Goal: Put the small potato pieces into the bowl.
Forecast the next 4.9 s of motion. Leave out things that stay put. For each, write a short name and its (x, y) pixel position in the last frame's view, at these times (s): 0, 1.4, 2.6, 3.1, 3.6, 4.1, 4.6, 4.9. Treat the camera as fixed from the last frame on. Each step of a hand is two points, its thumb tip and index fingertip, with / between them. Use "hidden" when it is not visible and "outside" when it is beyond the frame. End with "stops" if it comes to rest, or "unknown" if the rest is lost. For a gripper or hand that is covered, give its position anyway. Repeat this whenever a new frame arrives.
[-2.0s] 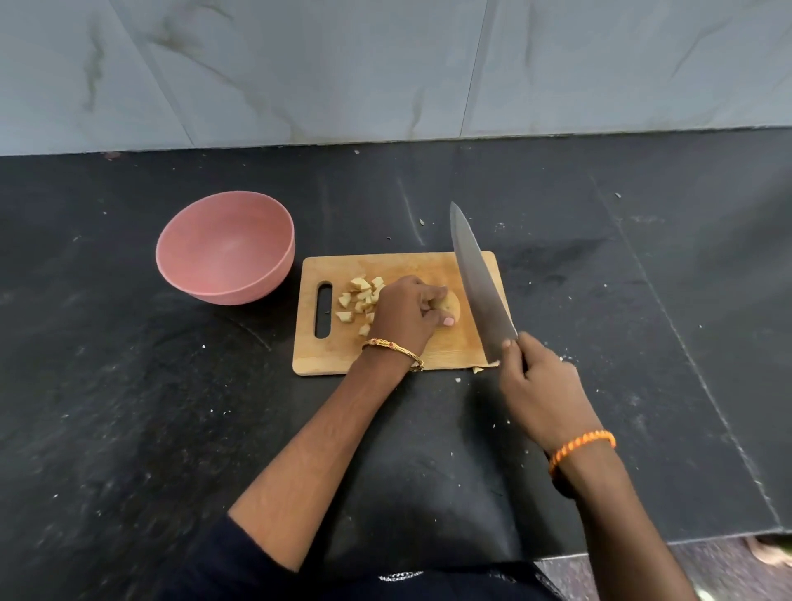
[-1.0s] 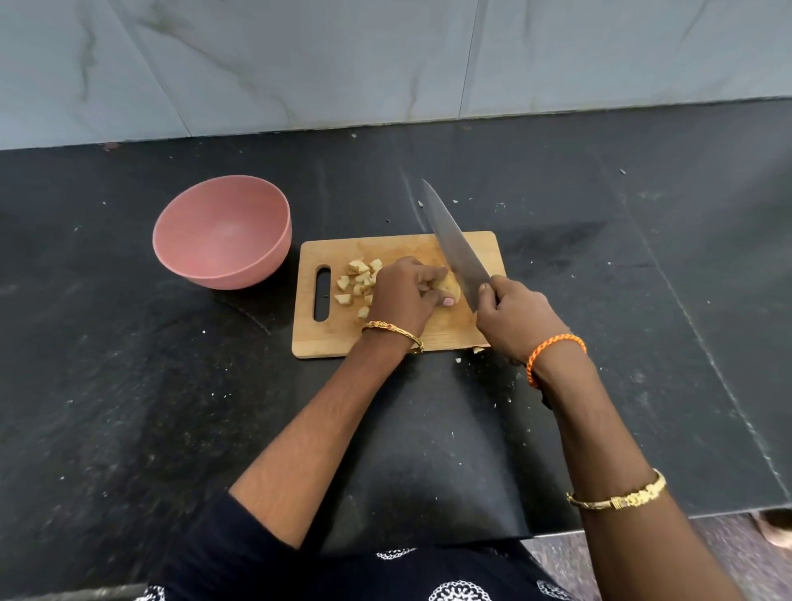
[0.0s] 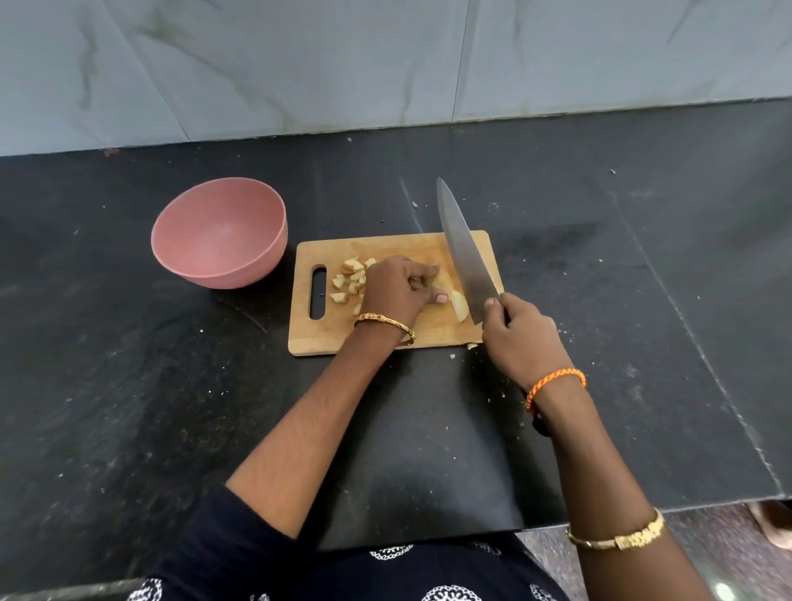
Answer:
large kitchen knife: (471, 270) (461, 274) (452, 291) (467, 282) (461, 272) (442, 260) (450, 295) (475, 304)
right hand: (492, 297)/(486, 327) (484, 307)/(488, 340) (471, 323)/(475, 342) (490, 312)/(489, 341) (478, 302)/(481, 328) (462, 286)/(467, 307) (470, 325)/(475, 344) (495, 343)/(495, 369)

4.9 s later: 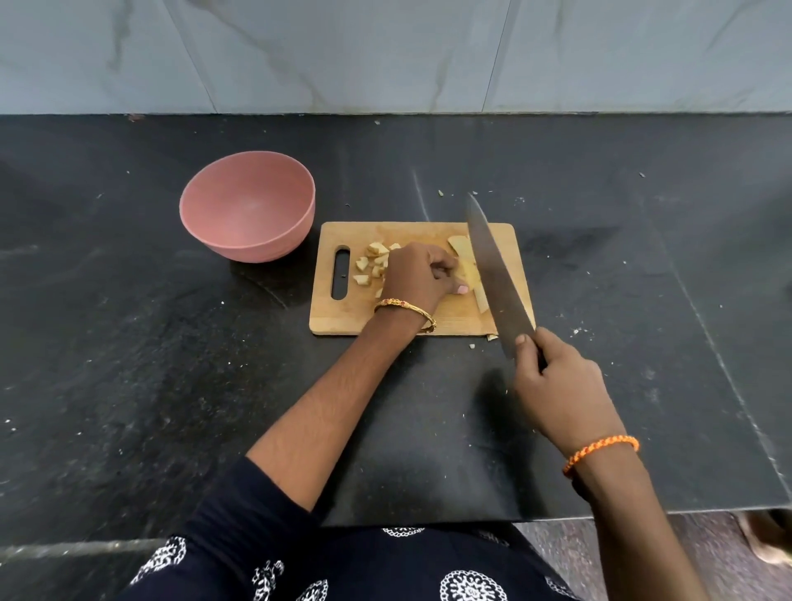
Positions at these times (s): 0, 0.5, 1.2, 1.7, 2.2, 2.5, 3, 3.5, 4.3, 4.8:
large kitchen knife: (501, 295) (485, 287) (462, 263) (480, 303) (466, 268) (463, 272) (489, 278) (467, 265) (466, 290) (466, 278)
peeled potato piece: (460, 273) (452, 275) (446, 278) (445, 278) (444, 278) (442, 277) stops
left hand: (465, 289)/(453, 262) (453, 289)/(445, 261) (456, 292)/(437, 263) (456, 294)/(436, 262) (455, 295)/(439, 265) (455, 298)/(441, 266) (455, 290)/(440, 261) stops
right hand: (520, 335)/(517, 361) (505, 323)/(506, 352) (482, 292)/(479, 312) (504, 329)/(505, 357) (485, 292)/(482, 320) (483, 297)/(481, 317) (510, 316)/(514, 347) (488, 293)/(485, 320) (483, 316)/(480, 341) (488, 305)/(492, 336)

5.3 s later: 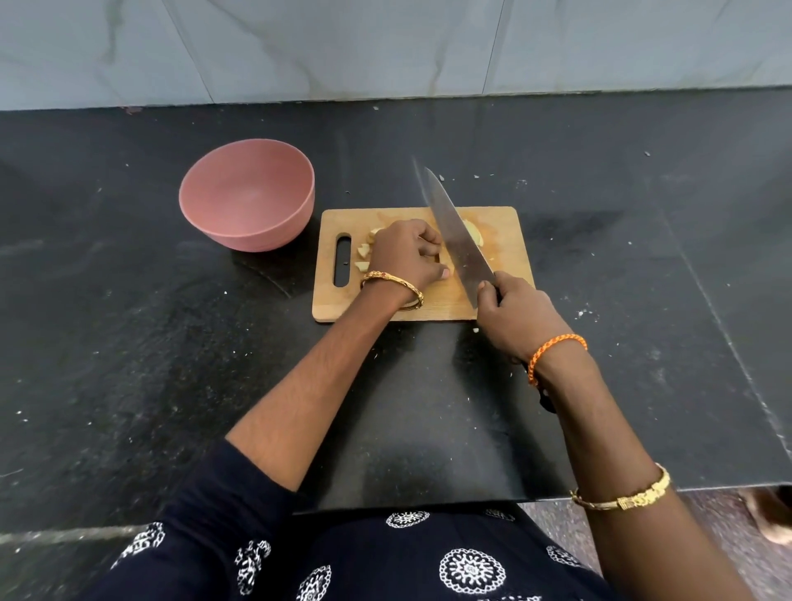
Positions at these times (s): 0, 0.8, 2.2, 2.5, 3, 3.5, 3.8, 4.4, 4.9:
large kitchen knife: (465, 254) (476, 267) (467, 288) (488, 298) (492, 286) (521, 271) (514, 274) (517, 271) (501, 270)
peeled potato piece: (444, 258) (444, 255) (441, 257) (449, 256) (445, 259) (447, 258) (447, 257) (449, 261) (452, 275)
left hand: (452, 273)/(437, 245) (454, 271)/(437, 244) (451, 270)/(431, 242) (455, 269)/(443, 236) (439, 258)/(436, 258) (465, 283)/(447, 240) (452, 278)/(455, 239) (460, 286)/(460, 256) (462, 282)/(455, 262)
right hand: (480, 279)/(474, 292) (498, 295)/(495, 327) (490, 319)/(494, 342) (514, 332)/(510, 361) (515, 319)/(514, 352) (535, 309)/(527, 343) (530, 311)/(523, 342) (531, 308)/(517, 332) (518, 310)/(517, 345)

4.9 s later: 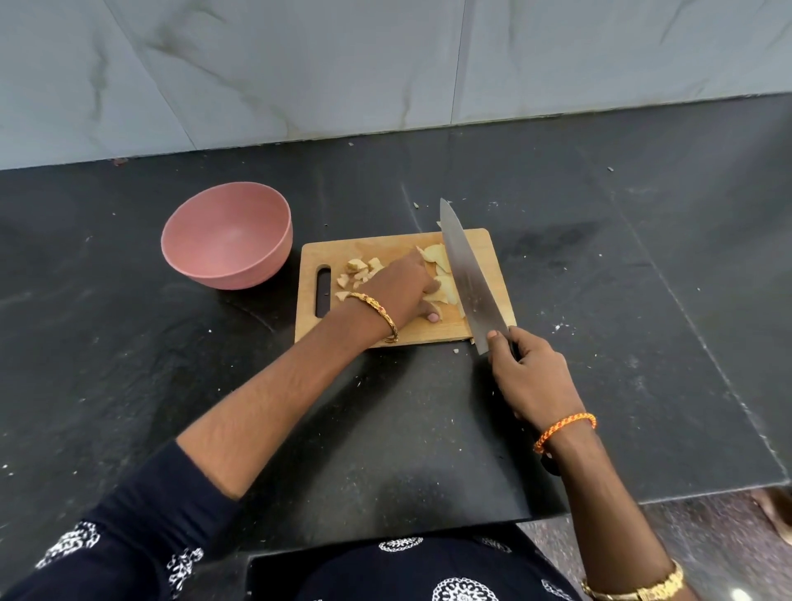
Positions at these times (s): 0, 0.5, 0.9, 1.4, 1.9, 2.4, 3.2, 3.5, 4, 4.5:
large kitchen knife: (474, 291) (483, 291) (486, 287) (479, 283) (482, 288) (457, 303) (434, 290) (436, 304) (445, 302) (425, 288)
peeled potato piece: (431, 299) (431, 309) (432, 309) (439, 299) (443, 303) (421, 295) (420, 296) (419, 293) (421, 295) (414, 293)
left hand: (440, 304)/(433, 285) (437, 287)/(440, 282) (437, 310)/(446, 295) (435, 291)/(433, 289) (445, 310)/(445, 297) (418, 291)/(417, 276) (419, 293)/(415, 284) (419, 290)/(413, 284) (413, 290)/(409, 281) (410, 289)/(408, 282)
right hand: (493, 329)/(496, 363) (502, 327)/(496, 357) (504, 325)/(496, 356) (499, 319)/(494, 349) (501, 323)/(499, 355) (480, 339)/(486, 375) (452, 326)/(457, 337) (452, 340)/(457, 348) (466, 342)/(473, 368) (449, 333)/(453, 351)

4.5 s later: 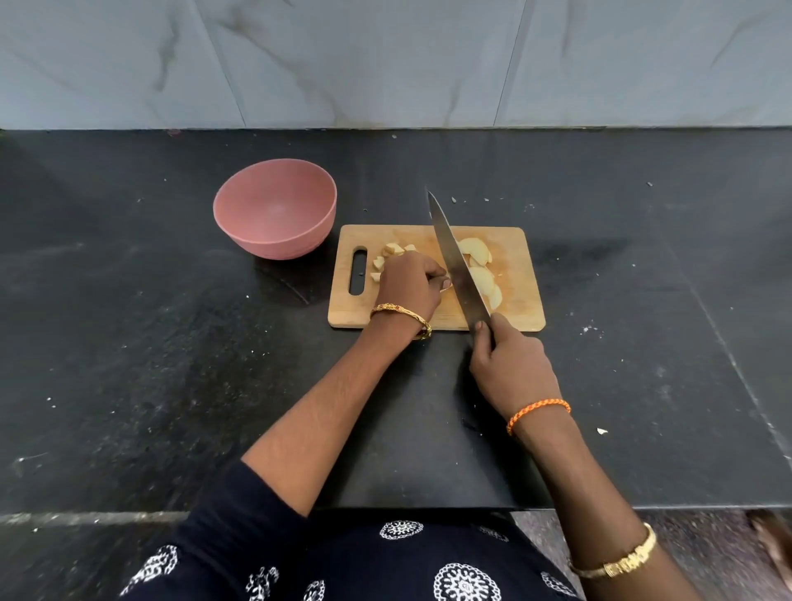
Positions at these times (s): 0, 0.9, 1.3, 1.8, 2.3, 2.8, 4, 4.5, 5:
large kitchen knife: (462, 275) (466, 278) (453, 278) (466, 302) (534, 285) (535, 285) (482, 272) (477, 274) (488, 298)
potato slices: (483, 281) (483, 281) (483, 281) (483, 281) (486, 283) (489, 289) (458, 267) (455, 271) (452, 265)
left hand: (444, 276)/(442, 270) (437, 282)/(438, 274) (435, 282)/(437, 275) (430, 275)/(429, 253) (476, 276)/(490, 269) (500, 292)/(505, 291) (457, 265)/(452, 261) (447, 266)/(451, 261) (449, 259)/(446, 257)
right hand: (480, 321)/(482, 339) (484, 326)/(487, 347) (474, 321)/(478, 337) (490, 334)/(493, 360) (541, 327)/(536, 358) (542, 325)/(531, 349) (503, 303)/(499, 325) (494, 307)/(493, 325) (511, 332)/(514, 356)

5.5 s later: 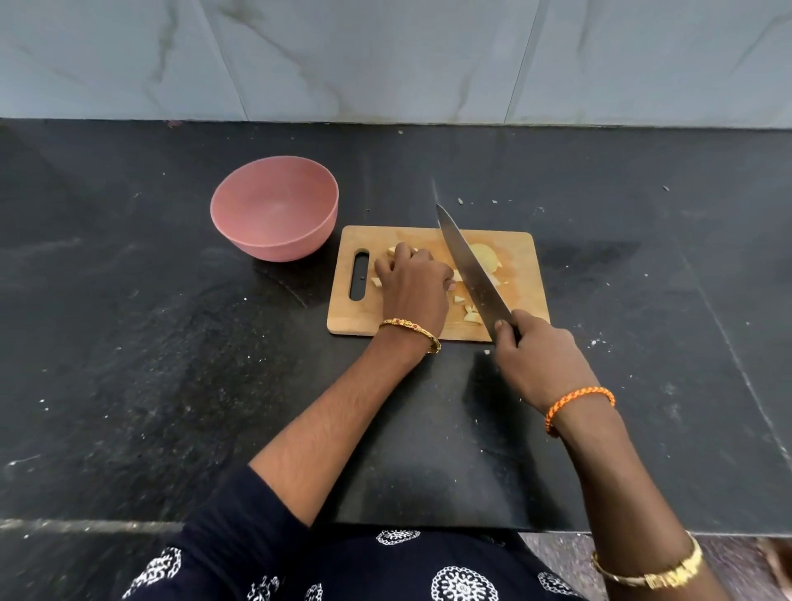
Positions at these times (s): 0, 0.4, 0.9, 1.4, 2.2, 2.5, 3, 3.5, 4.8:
large kitchen knife: (478, 283) (474, 292) (481, 281) (467, 292) (479, 307) (491, 310) (509, 281) (489, 290) (486, 296)
left hand: (451, 272)/(451, 267) (451, 264)/(447, 261) (443, 269)/(444, 264) (442, 271)/(441, 270) (454, 273)/(444, 269) (457, 271)/(447, 262) (460, 283)/(458, 266) (450, 265)/(453, 262) (440, 260)/(441, 260)
right hand: (498, 318)/(495, 338) (497, 330)/(496, 344) (502, 317)/(503, 340) (487, 329)/(487, 342) (501, 339)/(501, 354) (522, 337)/(519, 346) (533, 319)/(526, 334) (515, 328)/(517, 352) (511, 331)/(509, 348)

